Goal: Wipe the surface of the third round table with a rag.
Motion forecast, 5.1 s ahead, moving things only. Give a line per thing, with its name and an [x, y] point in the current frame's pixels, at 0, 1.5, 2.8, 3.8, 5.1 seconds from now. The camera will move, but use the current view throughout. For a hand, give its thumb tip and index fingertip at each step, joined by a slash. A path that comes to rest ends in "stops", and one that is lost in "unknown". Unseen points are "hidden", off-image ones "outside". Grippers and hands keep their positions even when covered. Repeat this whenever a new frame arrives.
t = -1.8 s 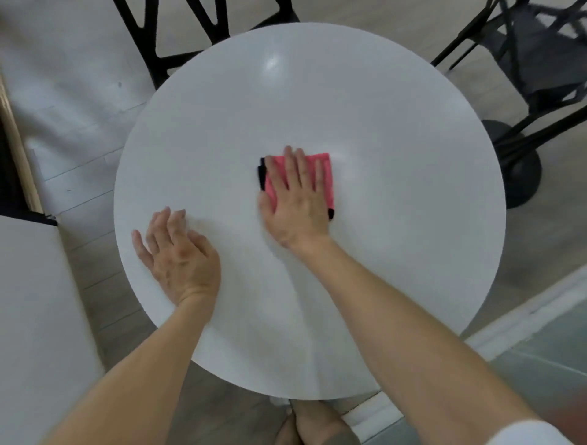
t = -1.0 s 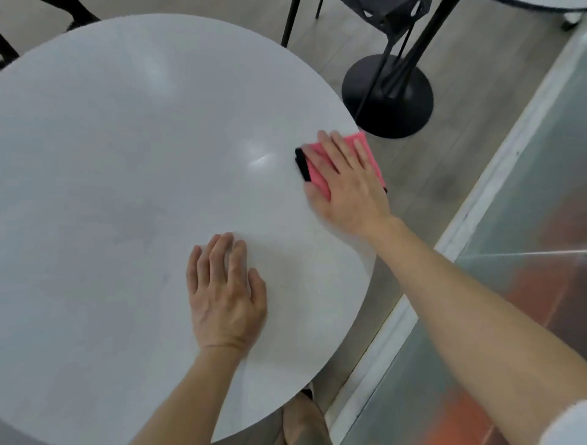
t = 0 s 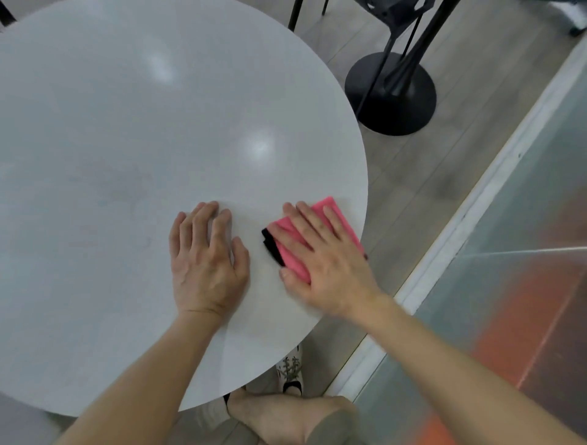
pink rag with black trim: [315, 242] [199, 286] [91, 216] outside [235, 333]
left hand: [230, 238]/[219, 213] [149, 315]/[142, 295] [47, 298]/[35, 278] outside [143, 396]/[114, 399]
right hand: [283, 264]/[276, 219] [176, 329]/[145, 289] [52, 234]/[55, 185] outside [205, 354]/[190, 313]

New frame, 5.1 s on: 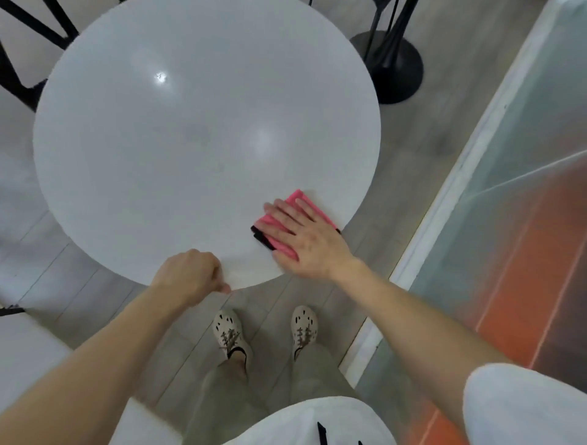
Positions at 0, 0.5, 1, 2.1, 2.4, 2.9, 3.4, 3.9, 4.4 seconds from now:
pink rag with black trim: [295, 228] [307, 223] [300, 234] [162, 135] [212, 215] [68, 156] outside outside outside
left hand: [229, 287]/[211, 287] [231, 284]/[212, 284] [195, 283]/[186, 289] [88, 131]/[58, 131] [91, 117]/[75, 116] [15, 74]/outside outside/[29, 101] outside outside
right hand: [274, 246]/[261, 215] [277, 227]/[288, 193] [270, 218]/[296, 194] [136, 118]/[165, 102] [200, 193]/[235, 186] [40, 129]/[92, 135] outside outside outside

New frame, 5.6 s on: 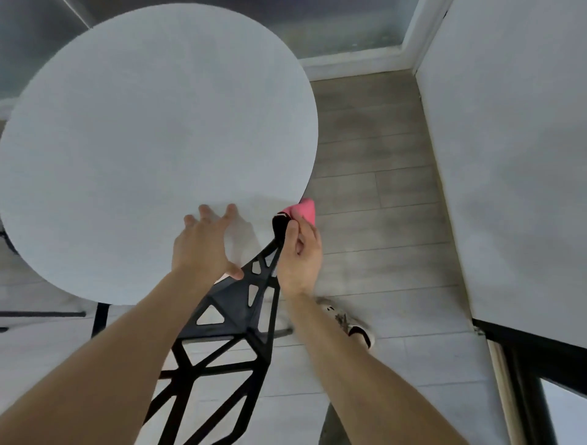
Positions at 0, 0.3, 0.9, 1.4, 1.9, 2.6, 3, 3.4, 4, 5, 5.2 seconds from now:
pink rag with black trim: [296, 217] [291, 210] [304, 162] [314, 129] [312, 134] [304, 94] [306, 91] [311, 104] [300, 73] [299, 68] [251, 22]
left hand: [244, 278]/[233, 203] [247, 278]/[236, 201] [245, 279]/[235, 201] [248, 276]/[236, 196] [261, 264]/[237, 192] [289, 190]/[298, 102] [292, 178]/[296, 92] [282, 96]/[274, 77] [276, 90]/[265, 73] [274, 97]/[263, 75] [276, 100]/[263, 78]
right hand: [294, 222]/[294, 209] [281, 202]/[302, 196] [293, 162]/[324, 151] [304, 126]/[325, 107] [301, 128]/[327, 111] [298, 92]/[313, 70] [301, 89]/[312, 68] [303, 101]/[315, 78] [296, 71]/[299, 47] [292, 72]/[293, 44] [244, 21]/[234, 4]

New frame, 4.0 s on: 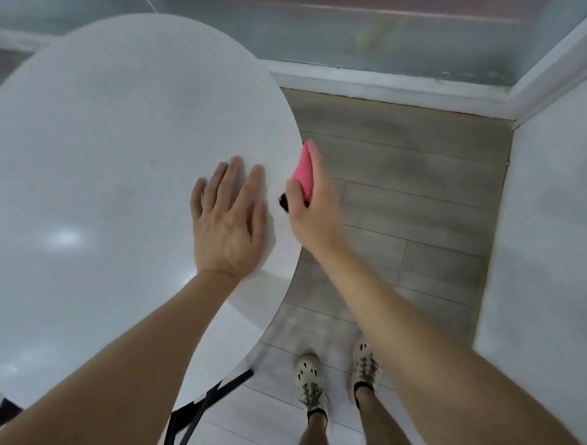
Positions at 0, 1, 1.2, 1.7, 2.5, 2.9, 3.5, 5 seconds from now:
pink rag with black trim: [300, 178] [300, 174] [266, 73] [253, 67] [215, 36] [149, 22] [124, 26] [79, 47]
left hand: [257, 197]/[253, 165] [253, 203]/[248, 167] [255, 207]/[249, 169] [201, 84]/[202, 84] [190, 58]/[167, 43] [190, 51]/[166, 41] [196, 60]/[168, 51] [54, 88]/[32, 104]
right hand: [293, 178]/[312, 139] [287, 177]/[304, 133] [252, 74]/[250, 39] [241, 69]/[243, 31] [207, 39]/[198, 14] [138, 21]/[124, 6] [116, 24]/[100, 9] [72, 50]/[61, 49]

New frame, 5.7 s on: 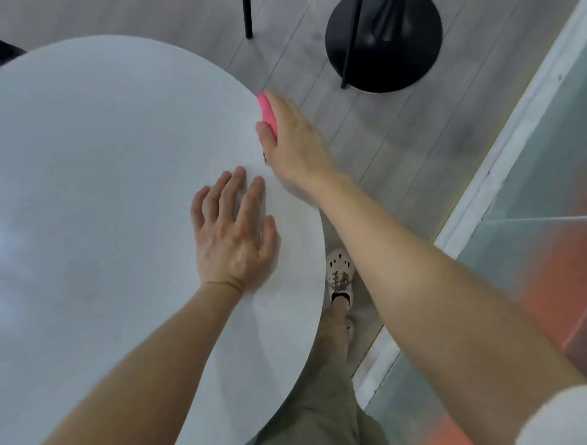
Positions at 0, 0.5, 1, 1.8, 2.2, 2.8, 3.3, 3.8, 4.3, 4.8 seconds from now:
pink rag with black trim: [268, 121] [290, 161] [287, 159] [187, 59] [179, 57] [115, 43] [9, 89] outside outside outside
left hand: [264, 213]/[250, 177] [265, 215]/[249, 178] [265, 215]/[250, 178] [135, 87]/[106, 80] [138, 92]/[112, 91] [140, 92]/[115, 93] [151, 98]/[122, 93] [23, 118]/outside outside outside
right hand: [262, 120]/[268, 93] [275, 163]/[294, 129] [272, 170]/[288, 124] [173, 57]/[166, 40] [170, 66]/[156, 40] [108, 54]/[89, 31] outside/[0, 92] outside outside outside

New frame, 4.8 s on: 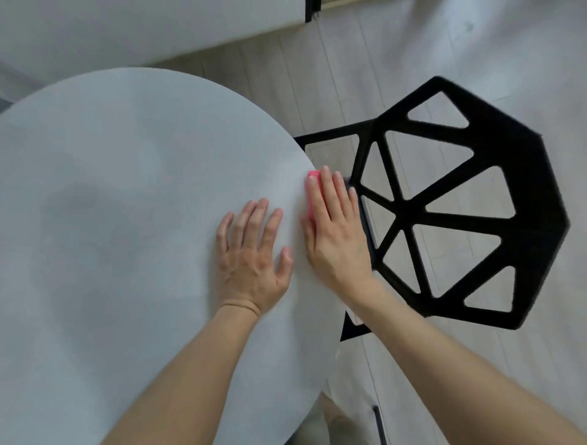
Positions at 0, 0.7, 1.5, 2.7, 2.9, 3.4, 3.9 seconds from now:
pink rag with black trim: [315, 190] [265, 226] [181, 370] [205, 115] [278, 177] [258, 315] [256, 330]
left hand: [281, 241]/[271, 206] [218, 309]/[209, 287] outside [78, 316]/[88, 293] [121, 316]/[127, 298] [227, 395]/[227, 381] [214, 413]/[211, 386]
right hand: [309, 211]/[317, 173] [260, 262]/[248, 222] [202, 411]/[161, 395] [189, 135]/[190, 102] [265, 201]/[259, 166] [243, 303]/[238, 289] [226, 322]/[233, 303]

